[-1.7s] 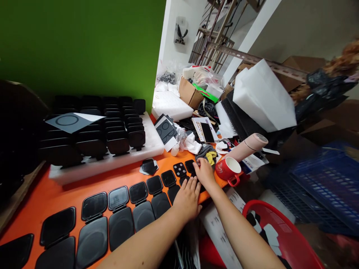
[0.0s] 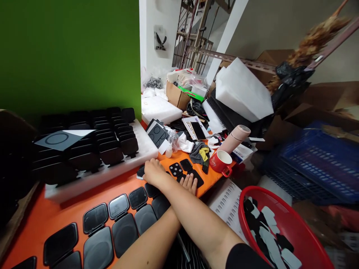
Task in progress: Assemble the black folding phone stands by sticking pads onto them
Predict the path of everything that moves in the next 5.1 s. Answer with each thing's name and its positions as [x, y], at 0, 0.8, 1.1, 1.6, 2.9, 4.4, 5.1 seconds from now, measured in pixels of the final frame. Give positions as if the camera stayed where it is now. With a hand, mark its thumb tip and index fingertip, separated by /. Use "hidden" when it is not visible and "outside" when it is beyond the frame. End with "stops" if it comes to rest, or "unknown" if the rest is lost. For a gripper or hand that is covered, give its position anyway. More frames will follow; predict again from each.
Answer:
black folding phone stand: [24, 265] [24, 265] [24, 265] [24, 265] [24, 265] [24, 265] outside
black folding phone stand: [62, 256] [62, 256] [62, 256] [62, 256] [62, 256] outside outside
black folding phone stand: [96, 232] [96, 232] [96, 232] [96, 232] [96, 232] [98, 249] [93, 252]
black folding phone stand: [121, 217] [121, 217] [121, 217] [121, 217] [121, 217] [121, 217] [126, 228]
black square pad: [141, 172] [163, 162] [176, 168] stops
left hand: [196, 193]/[196, 183] [201, 198]/[198, 179] [201, 199]/[197, 178] [201, 199]/[196, 178] [201, 203]/[197, 183] [39, 242]/[59, 232] outside
right hand: [144, 175]/[147, 166] [163, 163]/[165, 162] [178, 166]/[182, 168] [177, 167]/[180, 169] [179, 177]/[171, 172] [77, 240]/[87, 224] outside/[108, 249]

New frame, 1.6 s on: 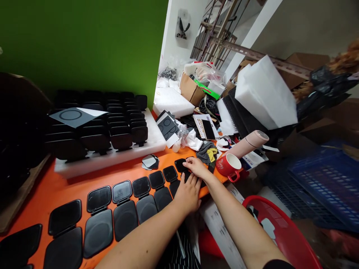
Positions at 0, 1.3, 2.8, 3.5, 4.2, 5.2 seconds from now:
black folding phone stand: [19, 254] [19, 254] [19, 254] outside outside outside
black folding phone stand: [65, 232] [65, 232] [62, 247] stops
black folding phone stand: [99, 212] [99, 212] [100, 227] [96, 230] stops
black folding phone stand: [123, 203] [123, 203] [123, 203] [127, 214] [128, 210] [122, 212]
left hand: [203, 199]/[202, 177] [203, 204]/[201, 183] [46, 213]/[64, 206] outside outside [133, 233]/[132, 204]
right hand: [183, 164]/[186, 165] [184, 174]/[176, 167] [81, 217]/[91, 204] [130, 255]/[108, 231] [112, 192]/[115, 187] [151, 237]/[139, 210]

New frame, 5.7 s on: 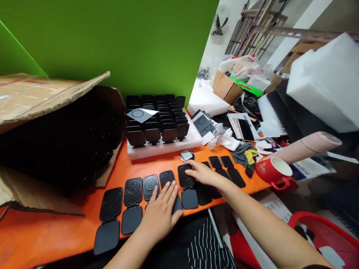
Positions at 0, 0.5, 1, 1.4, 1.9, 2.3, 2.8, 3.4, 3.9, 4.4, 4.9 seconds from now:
black folding phone stand: [203, 188] [198, 181] [201, 183] [222, 181] [206, 188] [205, 185] [206, 183] [205, 180] stops
black folding phone stand: [211, 184] [211, 184] [211, 184] [211, 184] [211, 184] [219, 186] [215, 179] [215, 179] [215, 179] [215, 179] [211, 177]
black folding phone stand: [219, 169] [219, 169] [219, 169] [219, 169] [219, 169] [219, 169] [219, 169] [228, 180] [226, 173] [224, 176] [224, 176]
black folding phone stand: [231, 169] [231, 169] [231, 169] [231, 169] [231, 169] [231, 169] [231, 169] [231, 169] [231, 169] [233, 169] [249, 169]
black square pad: [215, 161] [215, 161] [215, 161] [215, 161] [215, 161] [215, 161] [217, 167] [220, 173] hidden hidden hidden
left hand: [179, 209]/[179, 187] [188, 205]/[186, 183] [192, 206]/[190, 184] [192, 205]/[191, 183] [193, 205]/[191, 183] [208, 204]/[205, 181] [207, 206]/[203, 180] unknown
right hand: [186, 171]/[183, 166] [203, 215]/[193, 185] [204, 215]/[193, 186] [215, 178]/[211, 173] [202, 174]/[200, 165] [236, 207]/[215, 190] [208, 165]/[205, 161] [247, 204]/[226, 185] [222, 160]/[219, 161] [230, 175]/[239, 174] [252, 158]/[249, 163]

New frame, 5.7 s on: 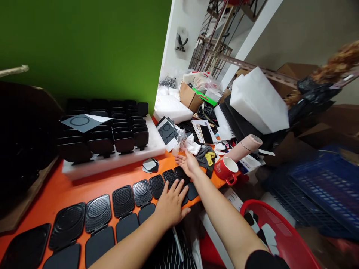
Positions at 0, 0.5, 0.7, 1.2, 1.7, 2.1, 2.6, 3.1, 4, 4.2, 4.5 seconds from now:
small white glue bottle: [176, 149] [199, 155] [204, 160] [202, 160] [202, 160] [202, 160] [202, 160] [202, 166] [203, 165] [197, 163] [192, 161]
left hand: [192, 209]/[189, 187] [192, 209]/[189, 187] [190, 207]/[189, 187] [195, 208]/[190, 187] [202, 202]/[195, 179] [201, 201]/[195, 179] unknown
right hand: [187, 150]/[181, 151] [197, 150]/[199, 151] [203, 154]/[203, 156] [201, 154]/[201, 157] [202, 154]/[201, 157] [202, 154]/[200, 157] [202, 154]/[200, 157] [203, 159]/[201, 162] [202, 159]/[200, 162] [197, 157]/[194, 161] [191, 157]/[191, 160]

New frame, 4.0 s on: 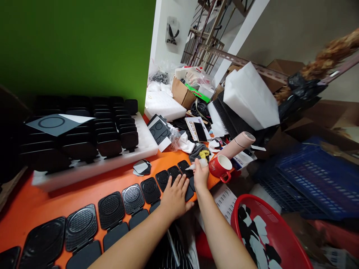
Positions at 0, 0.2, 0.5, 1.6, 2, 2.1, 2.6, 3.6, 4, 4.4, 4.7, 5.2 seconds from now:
small white glue bottle: [197, 164] [190, 162] [186, 161] [186, 170] [184, 171] [185, 171] [178, 164] [174, 173] [174, 175] [163, 177] [165, 174] [150, 172]
left hand: [195, 203]/[189, 179] [195, 204]/[188, 181] [189, 219]/[182, 192] [188, 213]/[181, 192] [187, 214]/[181, 191] [187, 213]/[181, 191] [182, 222]/[176, 194] [177, 224]/[173, 198] stops
right hand: [196, 159]/[193, 162] [190, 157]/[187, 160] [184, 156]/[184, 160] [184, 165]/[183, 169] [180, 167]/[182, 169] [181, 167]/[182, 169] [175, 160]/[174, 163] [171, 170]/[170, 172] [171, 170]/[171, 173] [158, 174]/[159, 177] [160, 169]/[161, 173] [145, 168]/[147, 172]

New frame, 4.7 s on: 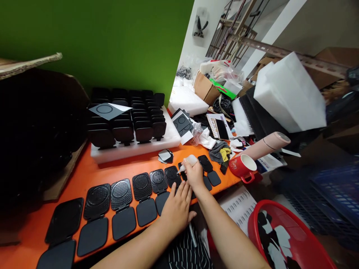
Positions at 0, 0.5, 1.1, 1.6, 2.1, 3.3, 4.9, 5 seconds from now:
small white glue bottle: [188, 163] [175, 159] [170, 166] [166, 162] [161, 161] [143, 163] [120, 169] hidden
left hand: [200, 212]/[193, 188] [198, 210]/[193, 189] [179, 214]/[177, 195] [166, 212]/[168, 193] [166, 212]/[168, 193] [168, 214]/[168, 194] [123, 225]/[126, 208] [123, 226]/[126, 207]
right hand: [184, 158]/[184, 162] [171, 156]/[172, 160] [164, 164]/[165, 167] [162, 157]/[162, 163] [157, 156]/[158, 161] [135, 163]/[140, 163] [109, 170]/[117, 170] unknown

